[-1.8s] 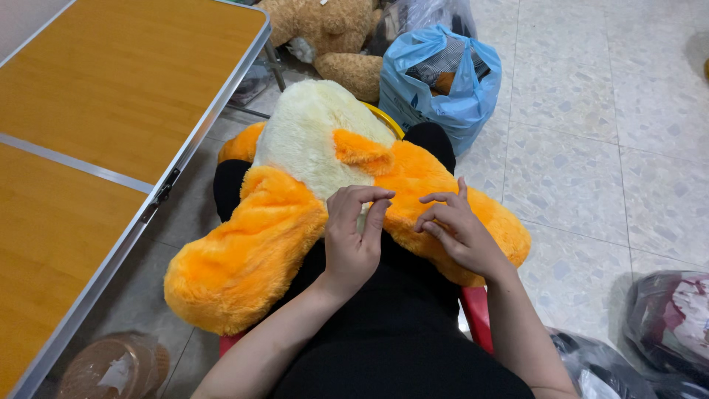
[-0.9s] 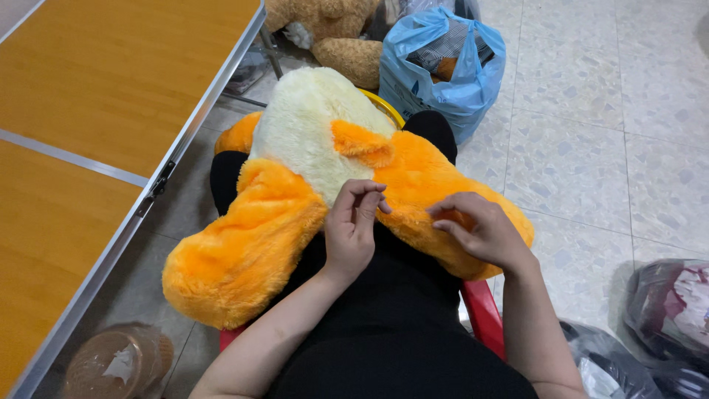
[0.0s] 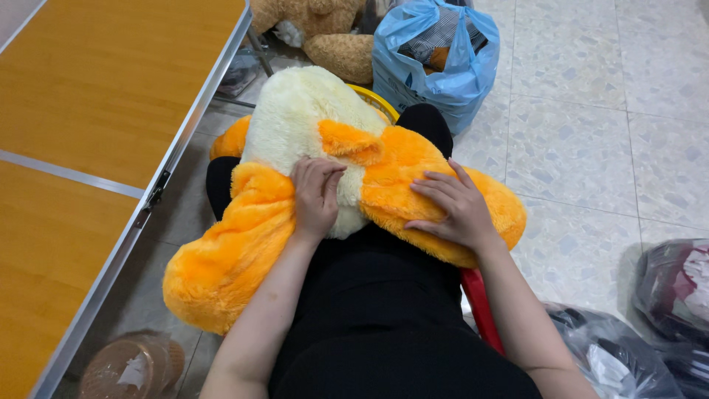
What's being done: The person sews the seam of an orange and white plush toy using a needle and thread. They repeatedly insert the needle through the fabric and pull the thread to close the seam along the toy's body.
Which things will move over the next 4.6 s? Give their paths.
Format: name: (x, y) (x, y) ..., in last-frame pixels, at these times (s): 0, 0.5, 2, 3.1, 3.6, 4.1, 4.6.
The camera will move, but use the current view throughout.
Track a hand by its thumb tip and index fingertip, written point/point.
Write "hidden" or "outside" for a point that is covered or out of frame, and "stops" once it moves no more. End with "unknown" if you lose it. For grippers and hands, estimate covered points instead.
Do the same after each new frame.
sewing needle with thread: (346, 168) (325, 166) (407, 218) (408, 216) (406, 206) (408, 201) (429, 184)
left hand: (340, 172)/(341, 169) (320, 169)/(321, 166) (406, 223)/(400, 223) (406, 217)/(401, 216) (402, 208)/(398, 208) (408, 206)/(396, 204) (408, 198)/(406, 184)
right hand: (407, 226)/(414, 186) (427, 213)/(415, 182) (404, 218)/(410, 182) (402, 223)/(407, 189) (411, 211)/(409, 200) (414, 201)/(413, 200) (438, 188)/(438, 184)

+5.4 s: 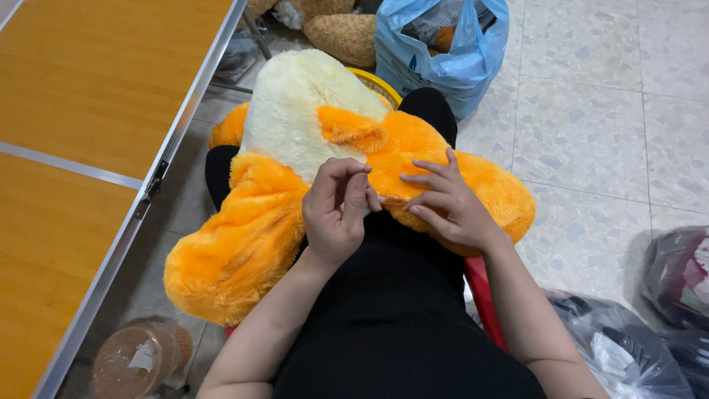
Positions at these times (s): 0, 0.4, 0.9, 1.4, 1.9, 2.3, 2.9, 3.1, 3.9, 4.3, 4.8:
sewing needle with thread: (369, 173) (363, 165) (407, 199) (409, 214) (409, 210) (410, 207) (410, 195) (412, 191) (413, 186) (413, 191) (414, 192)
left hand: (361, 177)/(365, 170) (357, 172)/(361, 163) (402, 203)/(403, 199) (407, 215)/(401, 217) (406, 212)/(401, 211) (406, 209)/(403, 208) (409, 199)/(398, 196) (411, 199)/(401, 194) (414, 201)/(412, 195) (410, 193)/(407, 187) (409, 194)/(408, 190)
right hand: (413, 211)/(408, 208) (426, 210)/(418, 203) (417, 217)/(414, 181) (414, 221)/(410, 183) (413, 221)/(409, 185) (412, 218)/(408, 188) (419, 201)/(402, 190) (418, 191)/(408, 192) (426, 189)/(414, 187) (413, 200)/(412, 194) (417, 204)/(417, 201)

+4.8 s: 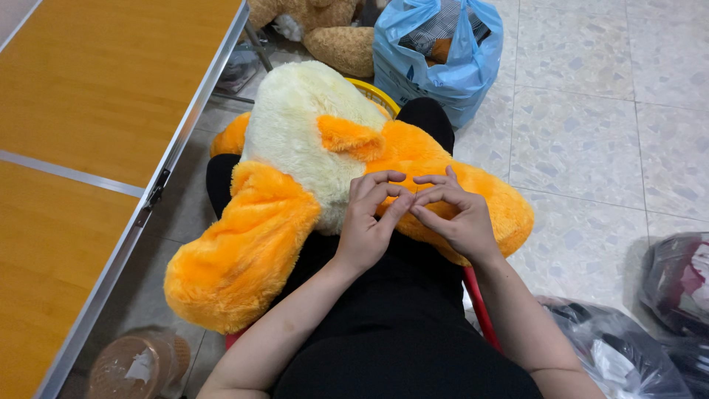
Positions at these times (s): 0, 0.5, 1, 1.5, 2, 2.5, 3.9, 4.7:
sewing needle with thread: (412, 199) (426, 200) (423, 215) (412, 211) (404, 201) (383, 188) (401, 200) (410, 225)
left hand: (408, 202)/(407, 197) (404, 214)/(399, 205) (395, 209)/(390, 207) (397, 211)/(391, 209) (396, 204)/(389, 196) (373, 185)/(376, 190) (396, 197)/(399, 194) (408, 225)/(402, 225)
right hand: (415, 211)/(416, 208) (435, 205)/(437, 201) (433, 221)/(440, 217) (421, 219)/(431, 216) (411, 206)/(417, 202) (410, 212)/(406, 214) (411, 228)/(408, 178) (414, 236)/(426, 164)

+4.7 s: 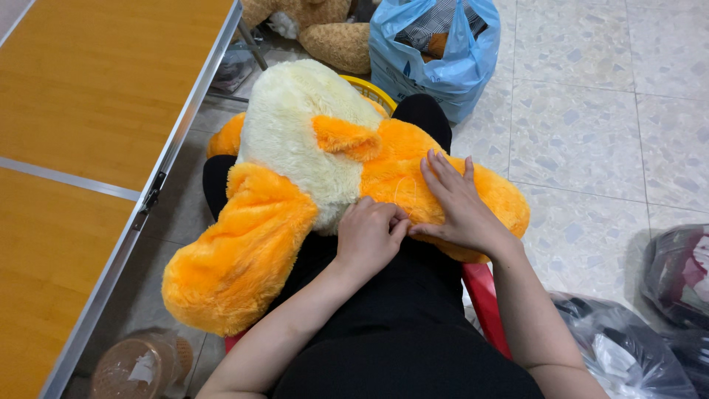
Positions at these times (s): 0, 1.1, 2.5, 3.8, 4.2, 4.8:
sewing needle with thread: (409, 223) (407, 217) (409, 212) (367, 183) (388, 201) (394, 206)
left hand: (407, 224)/(401, 223) (402, 217)/(400, 216) (404, 214)/(399, 212) (364, 186)/(368, 182) (382, 199)/(386, 194) (386, 209)/(389, 204)
right hand: (413, 234)/(424, 161) (415, 224)/(416, 171) (413, 211)/(419, 206) (411, 212)/(417, 209) (412, 213)/(419, 209) (410, 215)/(413, 210)

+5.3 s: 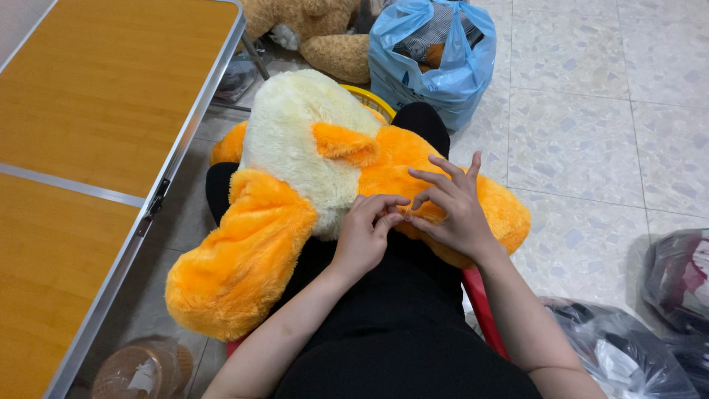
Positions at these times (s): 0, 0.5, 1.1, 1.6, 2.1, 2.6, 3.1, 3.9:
sewing needle with thread: (403, 214) (399, 207) (376, 202) (380, 210) (406, 212) (406, 218) stops
left hand: (401, 216)/(405, 204) (394, 208)/(400, 206) (369, 203)/(377, 198) (367, 209)/(373, 206) (399, 217)/(402, 207) (405, 221)/(401, 214) (406, 222)/(401, 210) (404, 217)/(396, 217)

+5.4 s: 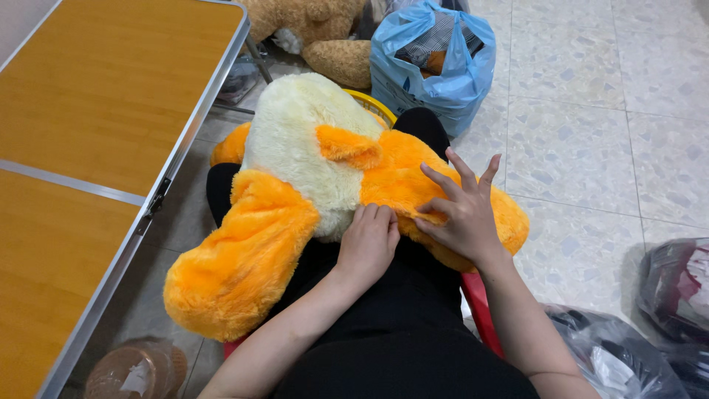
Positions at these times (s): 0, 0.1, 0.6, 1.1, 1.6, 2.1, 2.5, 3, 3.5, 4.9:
sewing needle with thread: (395, 215) (396, 215) (402, 226) (403, 226) (404, 226) (400, 210) (406, 214) (372, 186) (377, 197) (408, 219)
left hand: (395, 226)/(391, 222) (396, 226)/(390, 222) (402, 232)/(397, 230) (402, 230)/(398, 227) (402, 232)/(398, 227) (397, 215)/(390, 207) (403, 220)/(400, 215) (363, 185)/(371, 184) (371, 196)/(377, 191) (405, 221)/(410, 214)
right hand: (416, 218)/(425, 215) (417, 219)/(426, 215) (416, 218)/(424, 214) (414, 220)/(422, 217) (415, 219)/(420, 214) (411, 223)/(414, 219) (409, 228)/(411, 223) (410, 229)/(413, 224) (411, 228)/(415, 224) (412, 224)/(416, 218)

